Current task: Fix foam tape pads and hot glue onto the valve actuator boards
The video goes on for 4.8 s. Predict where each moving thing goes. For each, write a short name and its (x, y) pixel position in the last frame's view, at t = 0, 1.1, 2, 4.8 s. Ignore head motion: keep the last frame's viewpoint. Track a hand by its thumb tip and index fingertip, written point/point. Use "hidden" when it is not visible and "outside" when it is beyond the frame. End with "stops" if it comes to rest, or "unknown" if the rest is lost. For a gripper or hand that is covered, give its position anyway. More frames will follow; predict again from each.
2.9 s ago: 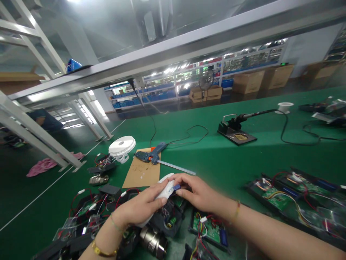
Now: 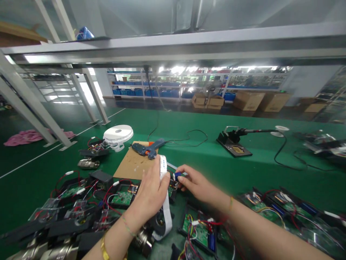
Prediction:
white foam tape roll: (161, 176) (143, 174) (141, 173) (31, 218)
small blue battery: (177, 176) (176, 180) (172, 201) hidden
left hand: (166, 173)/(158, 157) (142, 169)/(135, 158) (142, 172)/(133, 158) (35, 229)/(34, 194)
right hand: (176, 178)/(176, 177) (174, 181)/(176, 183) (172, 202)/(172, 203) (141, 217)/(138, 198)

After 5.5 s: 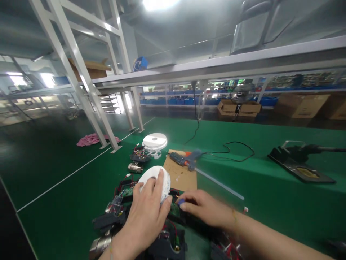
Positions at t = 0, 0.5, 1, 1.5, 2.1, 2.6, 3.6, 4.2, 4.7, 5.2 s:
white foam tape roll: (155, 186) (158, 183) (158, 183) (164, 180) (166, 182) (167, 182) (150, 194) (145, 197) (144, 194) (141, 192)
small blue battery: (181, 202) (183, 193) (184, 192) (182, 193) (182, 193) (182, 192) (183, 189) (187, 217) (190, 227) hidden
black housing with circuit board: (176, 206) (176, 206) (176, 206) (176, 206) (176, 206) (176, 206) (176, 206) (178, 213) stops
left hand: (166, 194)/(163, 171) (161, 199)/(164, 175) (166, 195)/(163, 174) (168, 194)/(172, 172) (171, 194)/(176, 173) (173, 194)/(177, 173) (160, 207)/(153, 182) (154, 213)/(145, 187) (153, 211)/(142, 184) (150, 208)/(137, 183)
right hand: (182, 209)/(180, 209) (184, 198)/(182, 203) (185, 198)/(182, 201) (184, 200)/(183, 198) (183, 199)/(182, 198) (183, 198)/(182, 197) (185, 193)/(181, 191) (190, 216)/(187, 218) (194, 230)/(189, 227) (190, 223)/(185, 225)

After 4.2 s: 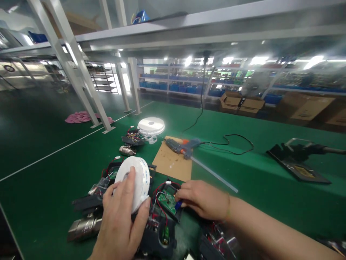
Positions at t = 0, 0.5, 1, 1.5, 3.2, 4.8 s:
white foam tape roll: (132, 183) (132, 181) (129, 178) (125, 178) (57, 208) hidden
small blue battery: (178, 205) (179, 215) hidden hidden hidden hidden
black housing with circuit board: hidden hidden hidden hidden (141, 175) (151, 194)
left hand: (142, 201)/(134, 172) (141, 200)/(130, 170) (137, 196)/(124, 167) (134, 194)/(120, 166) (90, 209)/(62, 198) unknown
right hand: (181, 204)/(177, 206) (184, 219)/(179, 215) (180, 212)/(174, 212) (180, 217)/(182, 217) (150, 168)/(148, 158) (167, 198)/(144, 177)

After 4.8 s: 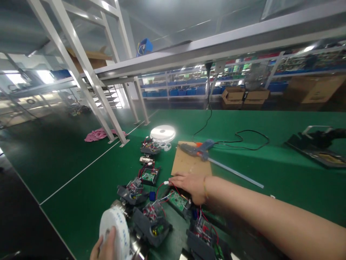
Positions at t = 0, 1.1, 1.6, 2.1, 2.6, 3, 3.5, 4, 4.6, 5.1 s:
white foam tape roll: hidden (112, 219) (146, 181) (146, 183) (153, 181) (156, 180) (157, 180) (145, 175) (145, 181) (144, 181)
small blue battery: (195, 214) (183, 191) (176, 185) (173, 186) (174, 185) (174, 185) (173, 185) (179, 178) (178, 200) hidden
black housing with circuit board: (179, 200) (173, 197) (173, 197) (173, 197) (173, 197) (173, 197) (173, 197) (173, 197) (173, 192) (174, 190)
right hand: (195, 202)/(168, 185) (181, 197)/(176, 192) (175, 192)/(171, 191) (175, 192)/(173, 188) (178, 192)/(174, 189) (178, 191)/(174, 189) (177, 191)/(172, 190) (180, 182)/(179, 184) (182, 196)/(175, 199) (182, 198)/(175, 202)

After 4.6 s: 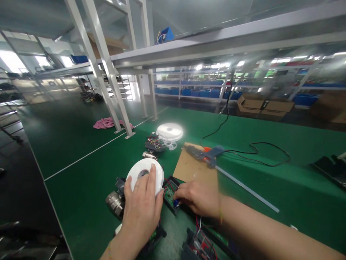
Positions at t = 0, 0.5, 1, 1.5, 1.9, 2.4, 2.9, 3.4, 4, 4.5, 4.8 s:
white foam tape roll: (145, 178) (144, 178) (156, 172) (157, 173) (157, 174) (107, 160) (80, 191) (113, 180) (107, 172) (111, 168) (117, 170)
small blue battery: (176, 203) hidden hidden hidden hidden hidden hidden (178, 213) stops
small blue battery: (150, 195) (150, 195) (150, 195) (150, 195) (150, 195) (150, 195) (150, 195) (150, 195) (146, 181) (144, 170) (147, 171)
black housing with circuit board: (172, 194) (173, 192) (174, 194) (173, 194) (174, 195) (173, 201) (174, 201) (173, 206) stops
black housing with circuit board: (149, 173) (149, 173) (149, 173) (149, 173) (149, 173) (149, 173) (149, 173) (149, 173) (143, 171) (142, 177) (142, 177)
left hand: (158, 187)/(155, 165) (158, 188)/(155, 165) (166, 192)/(171, 164) (165, 191)/(171, 165) (164, 191)/(170, 166) (126, 168)/(111, 144) (102, 189)/(77, 172) (127, 185)/(120, 166) (118, 180)/(115, 161) (120, 171)/(115, 154) (124, 179)/(121, 159)
right hand: (181, 200)/(173, 202) (181, 203)/(173, 205) (182, 202)/(172, 205) (179, 203)/(171, 203) (176, 201)/(173, 202) (184, 212)/(186, 219) (185, 214)/(183, 215) (162, 179)/(158, 178) (146, 197)/(142, 196) (145, 173)/(140, 173) (147, 174)/(143, 174)

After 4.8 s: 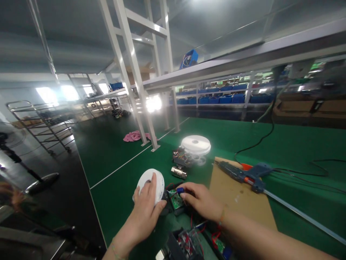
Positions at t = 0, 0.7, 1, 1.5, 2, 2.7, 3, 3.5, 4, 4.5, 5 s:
white foam tape roll: (151, 188) (150, 191) (163, 180) (165, 181) (167, 181) (155, 175) (157, 181) (158, 180) (158, 179) (158, 179) (140, 173)
small blue battery: (181, 191) (181, 189) (183, 188) (180, 190) (181, 189) (184, 182) (184, 188) (181, 203) (182, 203) stops
black housing with circuit board: (176, 199) (176, 199) (176, 199) (176, 199) (176, 199) (176, 199) (176, 199) (178, 193) stops
left hand: (159, 199)/(153, 176) (151, 208)/(154, 177) (169, 195)/(171, 170) (172, 192)/(173, 171) (176, 195)/(176, 171) (166, 180)/(152, 163) (168, 188)/(167, 168) (168, 187)/(169, 169) (168, 187)/(169, 168) (167, 187)/(168, 168) (152, 178)/(146, 161)
right hand: (181, 194)/(177, 194) (183, 193)/(178, 191) (184, 193)/(182, 192) (181, 195)/(179, 193) (182, 195)/(180, 194) (185, 186)/(184, 186) (186, 190)/(181, 190) (187, 203)/(179, 204) (187, 204)/(179, 204) (187, 202)/(181, 204) (189, 205)/(183, 206)

